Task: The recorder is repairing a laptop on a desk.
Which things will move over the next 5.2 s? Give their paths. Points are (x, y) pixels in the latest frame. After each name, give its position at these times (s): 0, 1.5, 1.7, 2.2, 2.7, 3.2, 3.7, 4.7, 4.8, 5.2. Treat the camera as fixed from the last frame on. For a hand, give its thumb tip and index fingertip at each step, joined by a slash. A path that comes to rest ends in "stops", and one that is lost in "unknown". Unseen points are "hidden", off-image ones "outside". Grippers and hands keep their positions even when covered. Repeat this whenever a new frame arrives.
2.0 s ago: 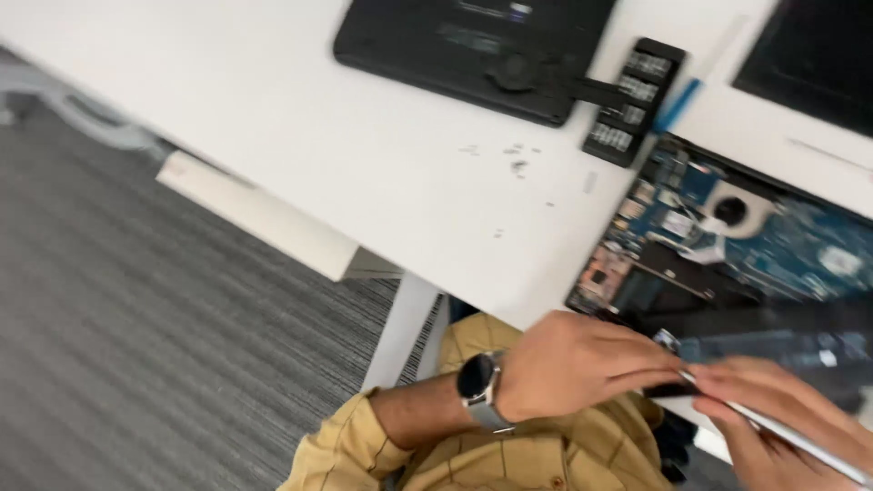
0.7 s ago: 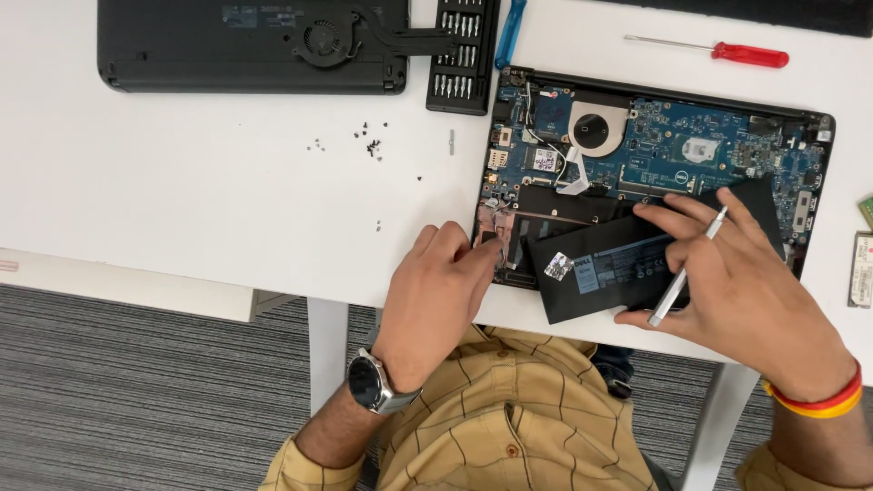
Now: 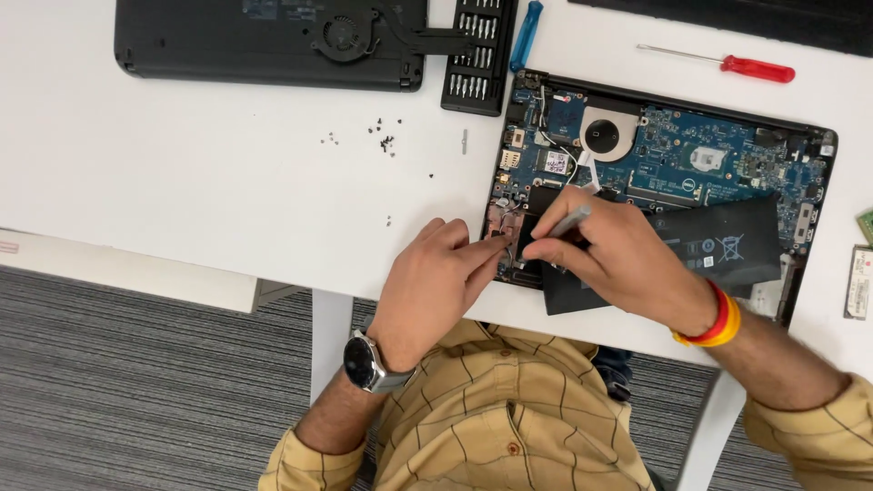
silver precision screwdriver: (557, 230) hidden hidden (519, 233) (523, 242) (523, 235) (536, 227) (671, 208) (674, 211) (660, 217)
left hand: (493, 262)/(501, 241) (520, 244)/(543, 220) (528, 237)/(527, 210) (528, 242)/(541, 215) (529, 253)/(553, 222) (532, 254)/(533, 210) (532, 244)/(508, 197) (514, 239)/(499, 231) stops
right hand: (530, 255)/(542, 235) (515, 258)/(514, 235) (516, 244)/(522, 217) (525, 249)/(515, 227) (529, 250)/(517, 237) (530, 246)/(525, 223) (520, 243)/(518, 220) (660, 214)/(681, 196) (666, 215)/(686, 198) (651, 220)/(670, 204)

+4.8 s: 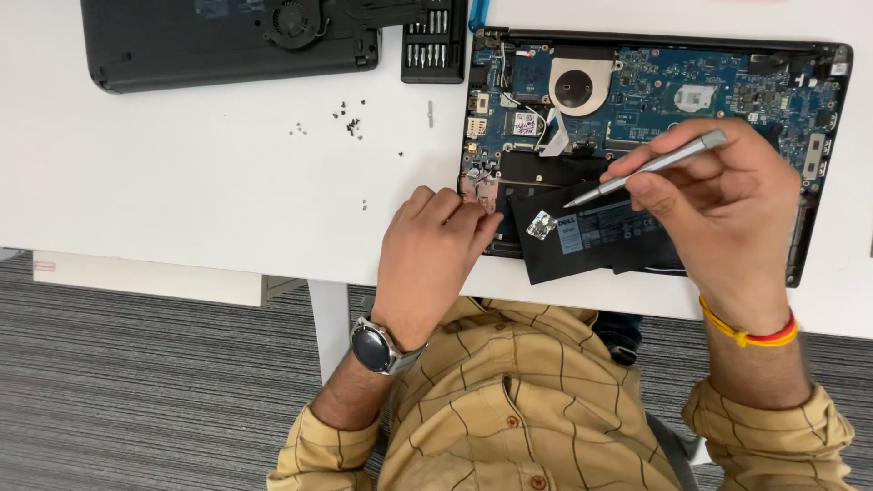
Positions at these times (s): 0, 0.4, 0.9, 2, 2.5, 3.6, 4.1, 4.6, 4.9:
silver precision screwdriver: (645, 170) (631, 178) (629, 178) (628, 183) (637, 187) (612, 186) (548, 186) (535, 194) (640, 172)
left hand: (491, 222)/(475, 214) (485, 222)/(479, 213) (481, 232)/(482, 214) (349, 174)/(347, 163) (350, 187)/(348, 162) (471, 231)/(464, 210) (494, 232)/(494, 207) (502, 253)/(492, 220) (548, 303)/(521, 219)
right hand: (638, 175)/(655, 155) (622, 182)/(640, 163) (623, 184)/(638, 162) (624, 182)/(639, 161) (632, 188)/(648, 161) (614, 187)/(669, 132) (543, 190)/(591, 167) (528, 204)/(558, 183) (647, 178)/(722, 139)

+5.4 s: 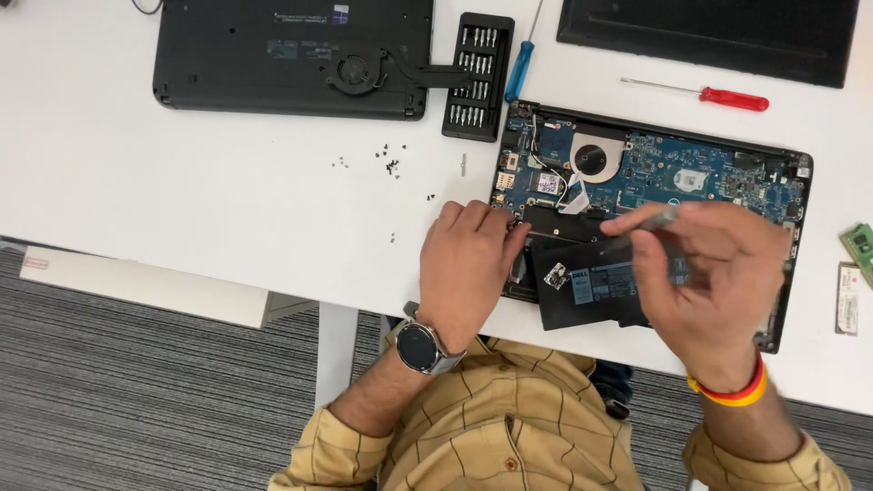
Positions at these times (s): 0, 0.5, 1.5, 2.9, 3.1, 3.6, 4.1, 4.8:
silver precision screwdriver: (641, 229) (582, 178) hidden hidden hidden hidden hidden hidden
left hand: (521, 228)/(506, 220) (518, 220)/(500, 220) (502, 232)/(492, 228) (502, 237)/(492, 228) stops
right hand: (645, 229)/(692, 192) (583, 185)/(603, 165) (535, 211)/(508, 204) (538, 210)/(509, 202) (536, 210)/(507, 201) (537, 208)/(508, 200) (538, 210)/(505, 204) (540, 218)/(506, 211)

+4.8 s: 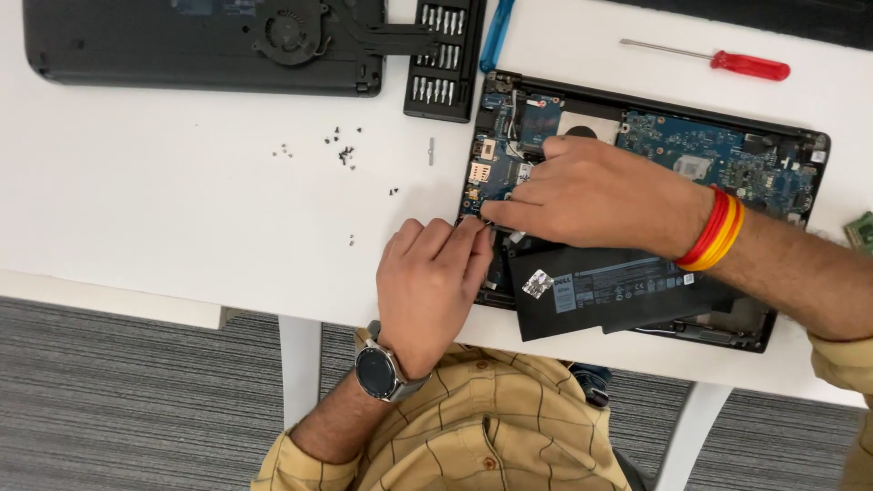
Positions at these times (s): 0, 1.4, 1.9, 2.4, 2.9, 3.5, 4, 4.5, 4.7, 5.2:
silver precision screwdriver: hidden (579, 79) (588, 83) (596, 88) (605, 92) (595, 101) (597, 99) (602, 83) (612, 77) (593, 81)
left hand: (486, 236)/(475, 226) (525, 97)/(542, 78) (529, 87)/(533, 79) (532, 99)/(543, 84) (530, 116)/(569, 58) (526, 117)/(569, 62) (529, 118)/(567, 72) (537, 116)/(562, 82) (547, 109)/(560, 91) (286, 57)/(275, 6)
right hand: (530, 210)/(492, 202) (614, 73)/(594, 68) unknown

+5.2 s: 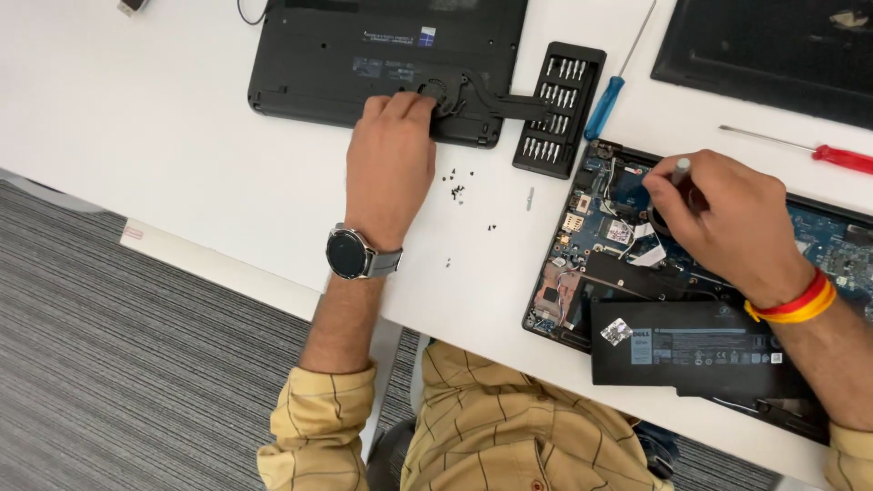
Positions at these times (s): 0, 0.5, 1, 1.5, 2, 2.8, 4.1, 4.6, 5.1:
silver precision screwdriver: (677, 176) (667, 179) (660, 177) (718, 167) (758, 177) (704, 245) (681, 266) (679, 267) (659, 322)
left hand: (421, 131)/(422, 97) (433, 127)/(434, 82) (440, 130)/(437, 83) (597, 238)/(602, 205) (614, 252)/(623, 230) (607, 260)/(612, 255) (604, 264)/(611, 247) (596, 263)/(607, 251) (587, 268)/(588, 243)
right hand: (646, 185)/(675, 190) (641, 191)/(658, 187) (640, 195)/(654, 188) (675, 168)/(688, 163) (729, 176)/(710, 174) (668, 240)/(674, 238) (652, 275)/(658, 262) (649, 275)/(656, 262) (613, 308)/(625, 287)

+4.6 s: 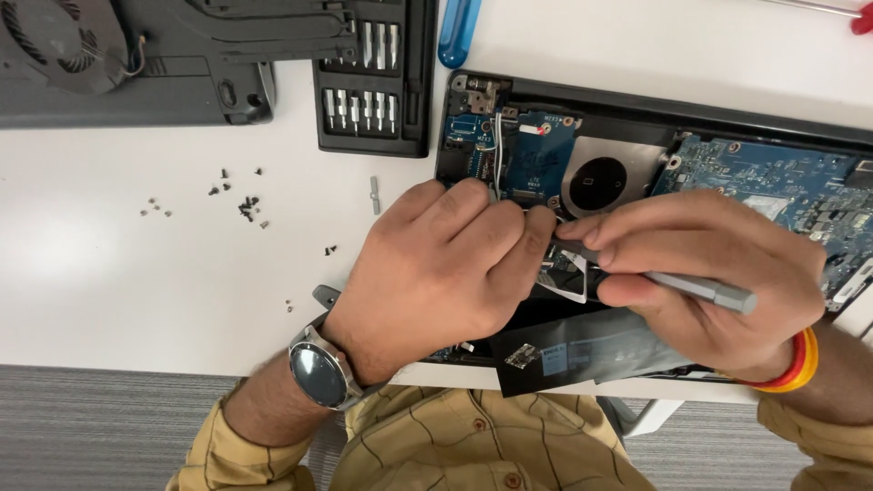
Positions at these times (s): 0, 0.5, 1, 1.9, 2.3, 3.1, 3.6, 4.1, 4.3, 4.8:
silver precision screwdriver: (655, 274) (609, 358) (588, 314) (641, 303) (662, 297) (823, 352) (700, 279) (681, 272) stops
white antenna cable: (516, 206) (516, 206) (517, 226) (547, 215) (550, 209) (527, 214) (531, 205) (532, 204) (532, 207) (535, 213)
left hand: (510, 237)/(527, 214) (494, 269)/(491, 229) (484, 252)/(494, 221) (504, 237)/(512, 217) (510, 218)/(522, 205) (526, 240)/(530, 210) (524, 247)/(539, 202) (526, 238)/(541, 198) (523, 244)/(542, 201) (507, 235)/(528, 218)
right hand: (600, 296)/(613, 248) (540, 317)/(558, 284) (533, 284)/(556, 246) (597, 246)/(603, 252) (624, 244)/(613, 248) (752, 301)/(701, 260) (714, 278)/(661, 243) (672, 266)/(631, 232) (671, 256)/(630, 236) (671, 258)/(635, 237)

